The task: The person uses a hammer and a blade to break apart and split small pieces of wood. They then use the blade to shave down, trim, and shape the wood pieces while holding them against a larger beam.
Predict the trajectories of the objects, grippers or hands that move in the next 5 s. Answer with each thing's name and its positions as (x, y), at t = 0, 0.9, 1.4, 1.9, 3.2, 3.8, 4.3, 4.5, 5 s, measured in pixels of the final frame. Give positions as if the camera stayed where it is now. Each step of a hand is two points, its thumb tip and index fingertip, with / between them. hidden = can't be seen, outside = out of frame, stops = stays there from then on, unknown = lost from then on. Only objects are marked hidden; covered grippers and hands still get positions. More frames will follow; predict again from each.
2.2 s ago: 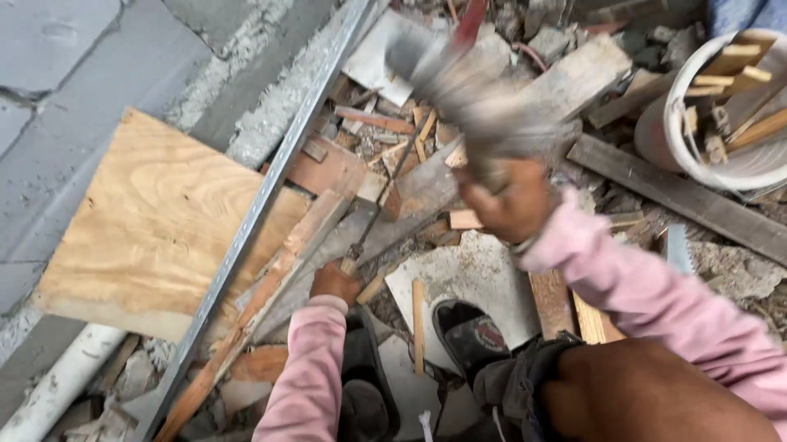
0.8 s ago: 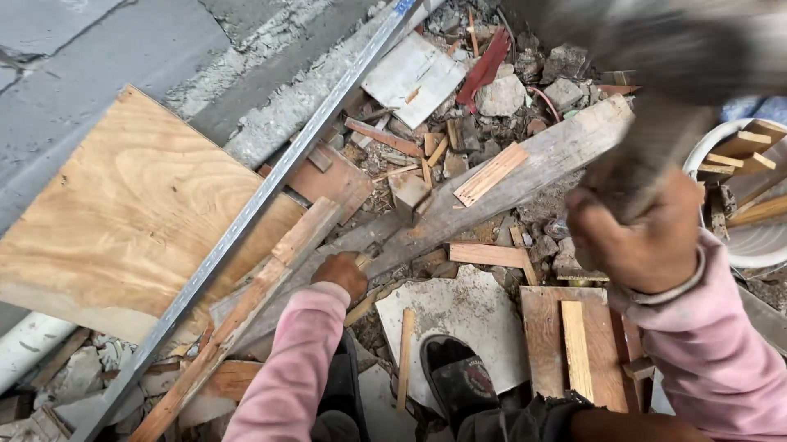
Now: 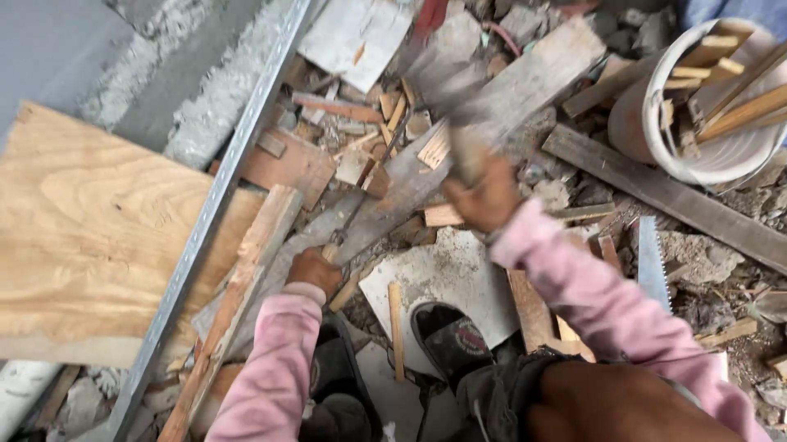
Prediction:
hammer with wooden handle: (457, 120) (435, 200) (547, 265) stops
machete blade with wooden handle: (363, 196) (386, 233) (410, 241) (471, 229) (442, 255) (441, 255) (485, 155) (428, 228) (422, 226)
short reddish wood block: (362, 173) (362, 173) (362, 173) (362, 173) (466, 204) (445, 216) (442, 193) (428, 205) (418, 205)
left hand: (335, 269)/(327, 266) (364, 307)/(356, 304) (428, 309)/(421, 312) (349, 205)/(342, 195) (408, 253)/(387, 223) (408, 260)/(375, 239) (403, 238)/(375, 217) (396, 243)/(377, 220) (395, 242)/(364, 219)
right hand: (452, 182)/(454, 179) (453, 241)/(454, 224) (460, 286)/(470, 290) (500, 290)/(500, 300) (454, 286)/(462, 275) (446, 284)/(454, 276) (469, 251)/(471, 251) (438, 260)/(445, 251) (437, 268)/(446, 269)

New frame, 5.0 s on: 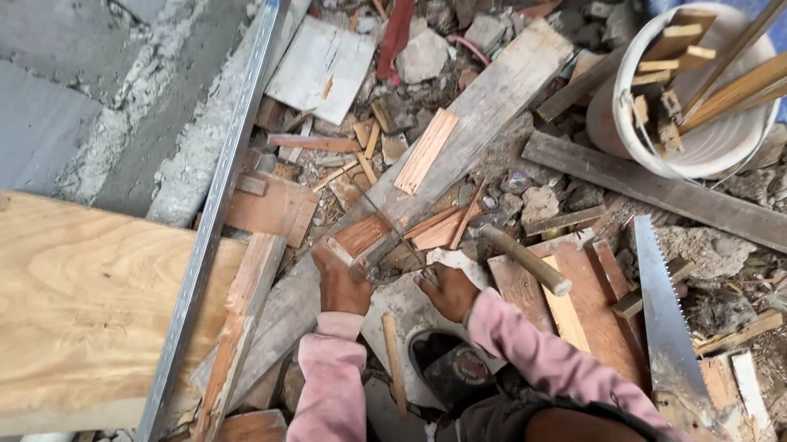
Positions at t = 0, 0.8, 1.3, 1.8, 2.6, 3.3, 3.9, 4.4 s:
machete blade with wooden handle: (393, 230) (603, 189) (578, 179) (619, 167) (390, 210) (634, 159) (404, 232) (388, 218)
short reddish wood block: (359, 238) (358, 241) (361, 253) (369, 251) (364, 246) (367, 248) (364, 233) (359, 237)
left hand: (364, 254)/(327, 234) (363, 264)/(330, 245) (363, 268)/(351, 241) (375, 279)/(346, 253) (372, 280)/(340, 248) (379, 269)/(348, 246) (371, 264)/(339, 237) (375, 250)/(346, 226)
right hand: (413, 274)/(425, 272) (431, 285)/(433, 286) (442, 293)/(448, 292) (440, 279)/(449, 278) (426, 279)/(427, 265) (438, 276)/(446, 279) (429, 277)/(429, 276) (429, 291)/(433, 278)

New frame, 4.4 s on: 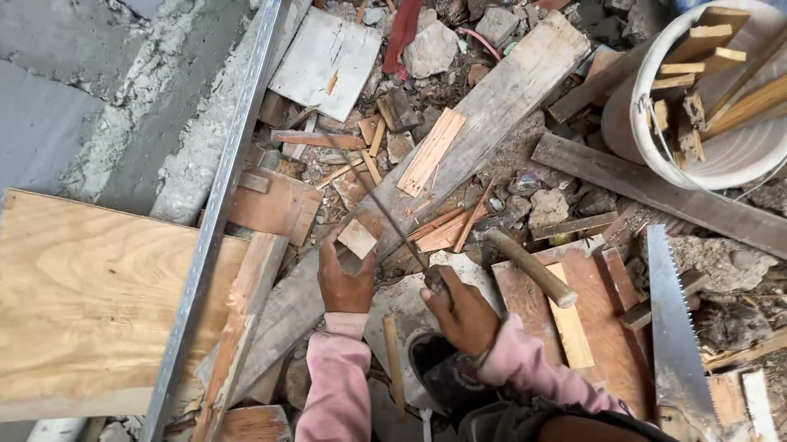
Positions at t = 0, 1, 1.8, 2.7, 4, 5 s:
hammer with wooden handle: (526, 264) (526, 264) (526, 264) (526, 264) (387, 223) (515, 109)
machete blade with wooden handle: (387, 219) (350, 226) (372, 231) (348, 207) (385, 260) (376, 242)
left hand: (374, 252)/(345, 226) (376, 257)/(347, 227) (376, 252)/(360, 221) (390, 310)/(379, 299) (408, 307)/(391, 308) (409, 301)/(362, 290)
right hand: (428, 295)/(432, 281) (408, 298)/(416, 277) (409, 299)/(419, 287) (413, 277)/(411, 268) (415, 254)/(435, 239) (512, 264)/(520, 259)

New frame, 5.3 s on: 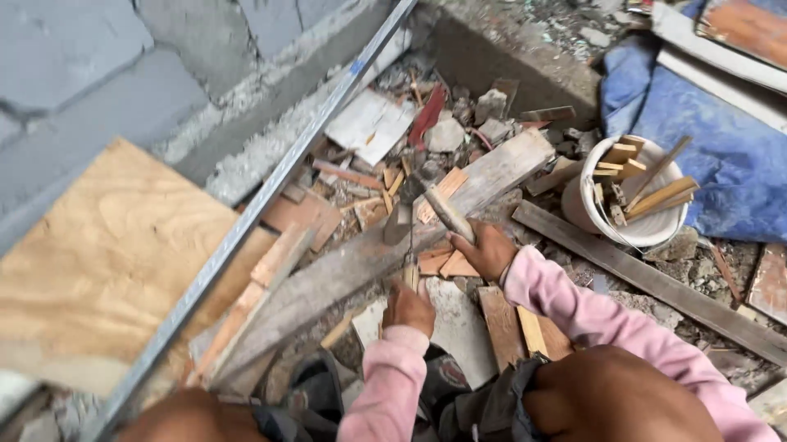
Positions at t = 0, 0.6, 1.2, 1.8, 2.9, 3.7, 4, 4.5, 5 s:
hammer with wooden handle: (440, 203) (425, 221) (488, 132) (462, 136) (514, 239) stops
machete blade with wooden handle: (411, 236) (399, 254) (410, 217) (397, 234) (394, 244) (415, 284) (419, 305) stops
short reddish wood block: (398, 222) (398, 222) (398, 222) (398, 222) (398, 222) (375, 262) (360, 268) (365, 278) (363, 283)
split reddish wood stick: hidden hidden hidden hidden hidden (435, 250) (425, 272) (527, 224) (631, 190)
left hand: (424, 282)/(397, 279) (411, 301)/(386, 300) (420, 268)/(393, 267) (410, 289)/(386, 289) (415, 286)/(390, 274) (374, 279)/(357, 257) (360, 282)/(339, 263) (366, 291)/(338, 272) (366, 298)/(340, 273)
right hand: (450, 237)/(460, 235) (449, 245)/(460, 243) (456, 203)/(468, 193) (453, 200)/(455, 188) (436, 314)/(444, 304) (454, 320)/(468, 308) (443, 270)/(431, 249) (531, 240)/(536, 232) (626, 240)/(642, 232)

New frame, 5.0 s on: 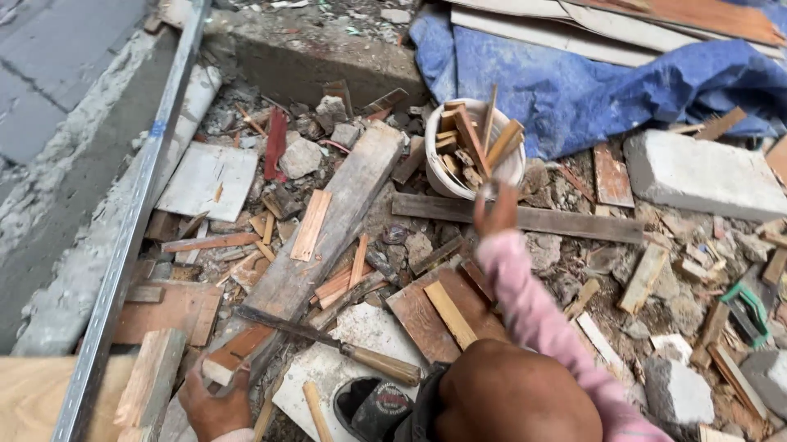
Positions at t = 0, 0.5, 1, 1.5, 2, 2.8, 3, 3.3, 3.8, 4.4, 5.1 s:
machete blade with wooden handle: (322, 340) (290, 324) (251, 286) (256, 298) (247, 262) (245, 268) (249, 263) (233, 261) (239, 266) (243, 282) (262, 275)
short reddish wood block: (237, 352) (215, 348) (247, 298) (247, 303) (246, 283) (268, 268) (266, 266) (268, 256) (258, 279) (261, 268) (261, 266)
left hand: (248, 367)/(203, 356) (234, 354)/(192, 345) (260, 313)/(230, 295) (261, 316)/(228, 296) (279, 323)/(292, 329) (259, 336)/(245, 340) (244, 330)/(219, 324) (203, 324)/(185, 326) (199, 328)/(187, 330) (193, 338)/(179, 336) (200, 347)/(189, 338)
right hand: (475, 195)/(484, 182) (351, 365)/(352, 350) (318, 356)/(330, 340) (312, 357)/(324, 341) (312, 363)/(310, 348) (270, 288)/(271, 251) (268, 286)/(274, 248) (256, 284)/(280, 241) (250, 296)/(263, 259) (248, 285)/(260, 251) (247, 281)/(259, 248)

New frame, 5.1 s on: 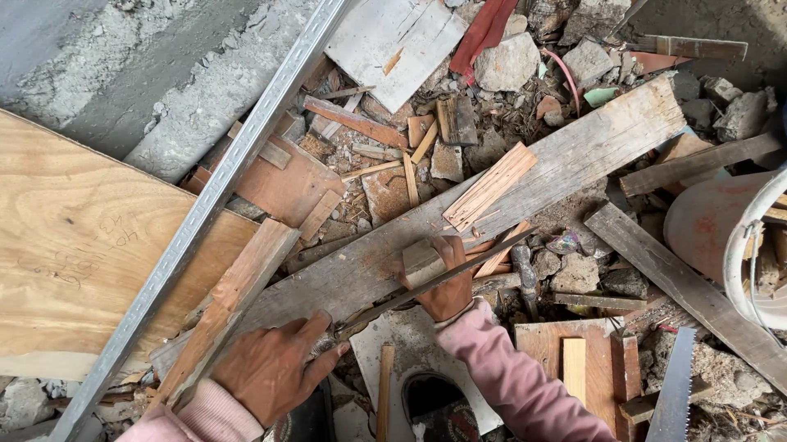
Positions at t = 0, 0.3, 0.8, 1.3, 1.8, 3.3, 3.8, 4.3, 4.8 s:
hammer with wooden handle: (507, 280) (507, 280) (507, 280) (507, 280) (507, 280) (497, 294) (539, 320) (642, 296) (595, 319)
machete blade with wooden handle: (424, 286) (429, 282) (419, 286) (433, 286) (421, 289) (413, 291) (417, 292) (415, 293) (433, 325)
short reddish wood block: (424, 263) (423, 260) (423, 261) (424, 263) (426, 264) (439, 303) stops
left hand: (333, 353)/(320, 316) (337, 350)/(324, 314) (340, 352)/(325, 316) (331, 351)/(321, 320) (335, 351)/(325, 319) (331, 353)/(314, 333) (332, 352)/(317, 327) (342, 352)/(329, 328) (361, 366)/(354, 341)
right hand: (399, 268)/(431, 237) (398, 267)/(433, 236) (396, 265)/(434, 237) (395, 267)/(431, 241) (397, 268)/(438, 240) (479, 309)/(479, 304) (521, 369)/(528, 359) (608, 374)/(615, 376) (571, 373)/(589, 376)

